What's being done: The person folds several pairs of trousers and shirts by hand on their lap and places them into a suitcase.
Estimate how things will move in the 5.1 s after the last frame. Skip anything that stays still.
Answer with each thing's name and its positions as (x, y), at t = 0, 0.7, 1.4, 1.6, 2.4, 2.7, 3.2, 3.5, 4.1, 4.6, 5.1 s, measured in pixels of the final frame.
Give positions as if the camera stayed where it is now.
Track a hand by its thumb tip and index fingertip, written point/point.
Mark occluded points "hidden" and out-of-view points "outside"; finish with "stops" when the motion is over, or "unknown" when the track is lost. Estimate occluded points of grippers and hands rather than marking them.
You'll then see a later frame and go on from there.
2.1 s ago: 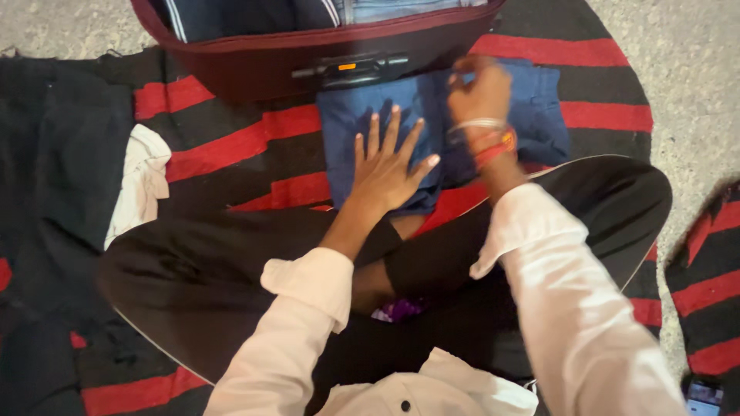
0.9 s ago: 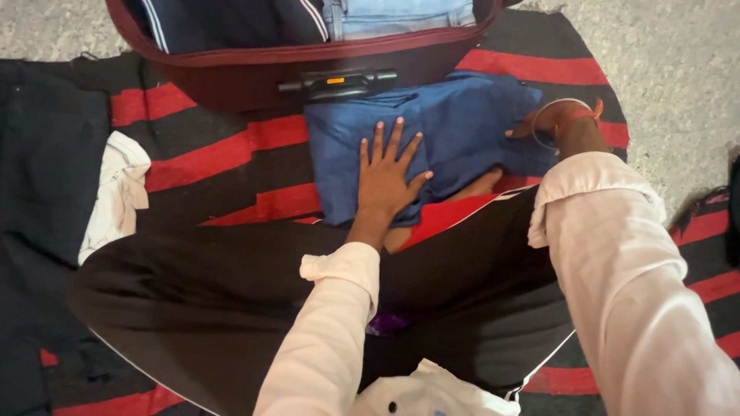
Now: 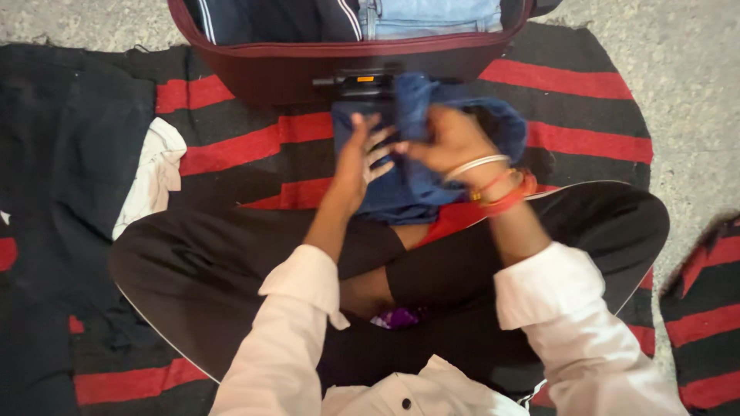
blue trousers: (414, 156) (391, 147) (390, 152) (394, 154) (397, 164) (374, 157) (363, 164) (365, 160) stops
left hand: (362, 120)/(378, 119) (397, 160)/(378, 140) (378, 168)/(348, 135) (378, 163)/(321, 142) (366, 158)/(390, 92) (345, 138)/(360, 95) (316, 133)/(286, 134) (312, 120)/(304, 134) (362, 157)/(343, 116) (354, 152)/(324, 113) (348, 150)/(323, 112)
right hand: (397, 151)/(408, 130) (411, 157)/(418, 123) (415, 150)/(416, 132) (437, 149)/(463, 134) (425, 215)/(424, 191) (426, 225)/(416, 219) (395, 140)/(403, 132) (405, 132)/(406, 126) (364, 158)/(376, 118) (395, 129)/(425, 93) (382, 145)/(392, 110)

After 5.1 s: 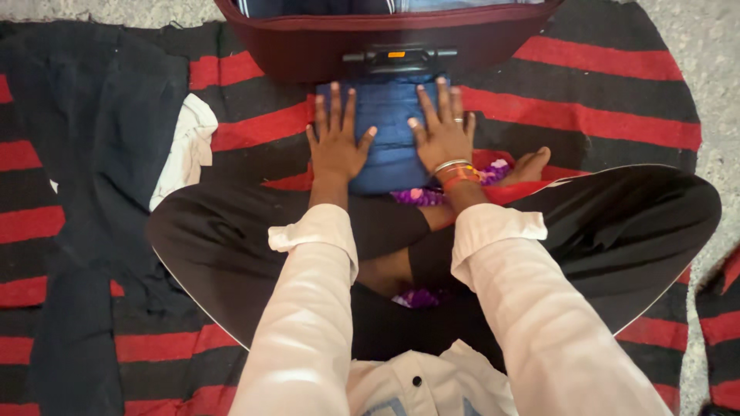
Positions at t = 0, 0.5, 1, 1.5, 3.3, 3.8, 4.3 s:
blue trousers: (387, 135) (391, 141) (392, 138) (393, 139) outside outside outside
left hand: (374, 130)/(349, 91) (353, 136)/(312, 132) (348, 127)/(327, 126) (345, 125)/(336, 125) unknown
right hand: (408, 125)/(420, 89) (439, 129)/(476, 106) (447, 122)/(456, 128) (449, 126)/(458, 129) outside unknown

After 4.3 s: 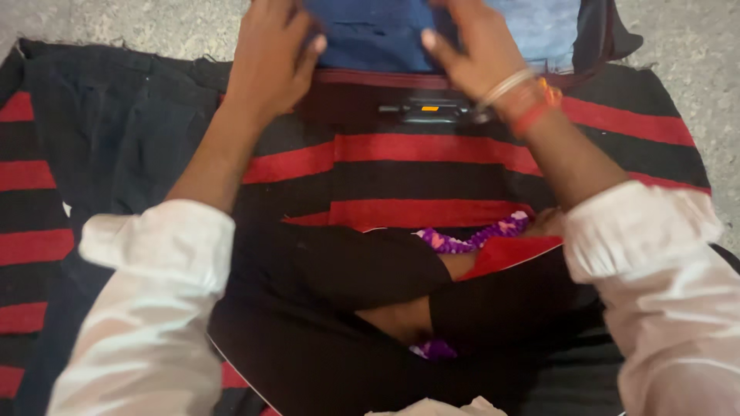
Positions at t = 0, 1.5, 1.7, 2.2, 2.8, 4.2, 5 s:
blue trousers: (372, 28) (385, 44) stops
black trousers: (121, 162) (121, 162) (121, 162) (121, 162) (121, 162) (121, 162) (141, 225)
left hand: (315, 44)/(308, 30) (435, 279)/(409, 268) (437, 279)/(416, 271) (440, 305)/(433, 288) (444, 320)/(439, 295) (430, 322)/(424, 302) (176, 260)/(157, 251)

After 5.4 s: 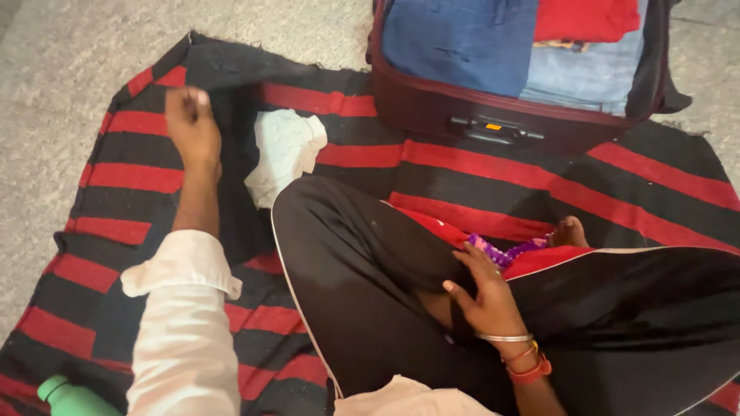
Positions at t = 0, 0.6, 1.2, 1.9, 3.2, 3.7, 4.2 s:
black trousers: (225, 156) (532, 289) (581, 303) (639, 261) (600, 290) (590, 266) (591, 198)
left hand: (205, 96)/(200, 99) outside (366, 260)/(361, 201) (320, 152)/(332, 129) (359, 201)/(366, 175) (341, 129)/(344, 118) (277, 137)/(282, 123)
right hand: (448, 286)/(460, 251) (578, 293)/(576, 265) (652, 353)/(646, 314) (706, 396)/(696, 344) (698, 251)/(719, 209) (664, 222)/(667, 205) (718, 184)/(736, 170)

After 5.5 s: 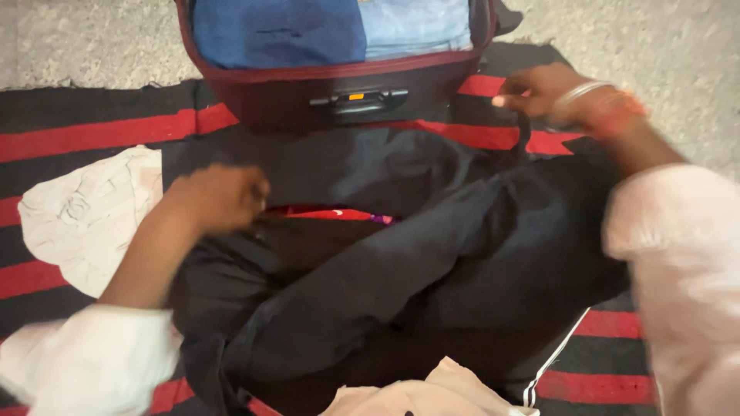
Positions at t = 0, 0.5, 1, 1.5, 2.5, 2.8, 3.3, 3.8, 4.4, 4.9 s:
black trousers: (474, 196) (462, 186) (466, 153) (455, 171) (443, 173) (444, 204) (442, 199) (438, 209) (431, 178) (432, 204)
left hand: (252, 205)/(257, 194) (251, 164)/(246, 133) (186, 132)/(181, 124) (203, 176)/(148, 155) (156, 157)/(147, 149) (220, 169)/(165, 155) (166, 170)/(147, 168) (142, 165)/(120, 165) (185, 146)/(186, 146) (268, 181)/(264, 164)
right hand: (504, 108)/(510, 100) (497, 162)/(520, 152) (554, 42)/(557, 25) (465, 132)/(478, 117) (443, 135)/(460, 84) (393, 192)/(392, 155) (395, 177)/(385, 157) (398, 194)/(390, 192) (449, 120)/(452, 105) (400, 199)/(400, 169)

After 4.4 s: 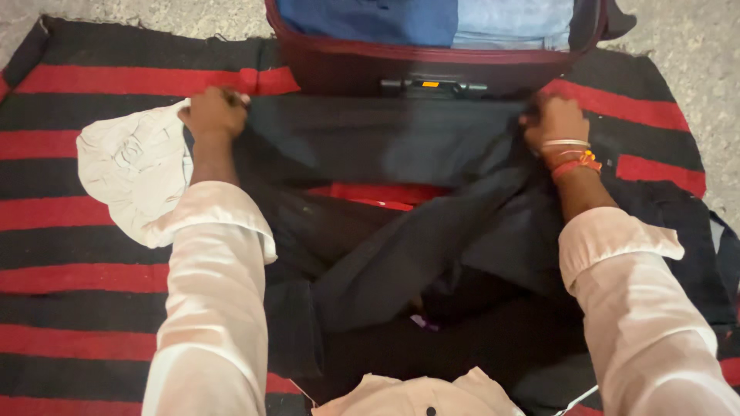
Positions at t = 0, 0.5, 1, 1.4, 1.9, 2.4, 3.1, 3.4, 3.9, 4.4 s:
black trousers: (491, 185) (491, 213) (506, 198) (518, 188) (517, 164) (506, 185) (477, 203) (464, 210) (468, 198) (474, 197)
left hand: (247, 108)/(246, 108) (326, 159)/(324, 140) (319, 176)/(320, 172) (413, 171)/(416, 154) (446, 173)/(440, 127) (440, 201)/(427, 132) (241, 149)/(203, 115) (191, 129)/(184, 131) (255, 109)/(241, 84) (253, 103)/(252, 88)
right hand: (522, 127)/(528, 112) (457, 201)/(463, 171) (518, 158)/(515, 142) (577, 146)/(599, 147) (645, 90)/(655, 73) (506, 145)/(513, 123) (451, 194)/(444, 150) (420, 209)/(405, 174) (434, 151)/(436, 119) (499, 204)/(486, 161)

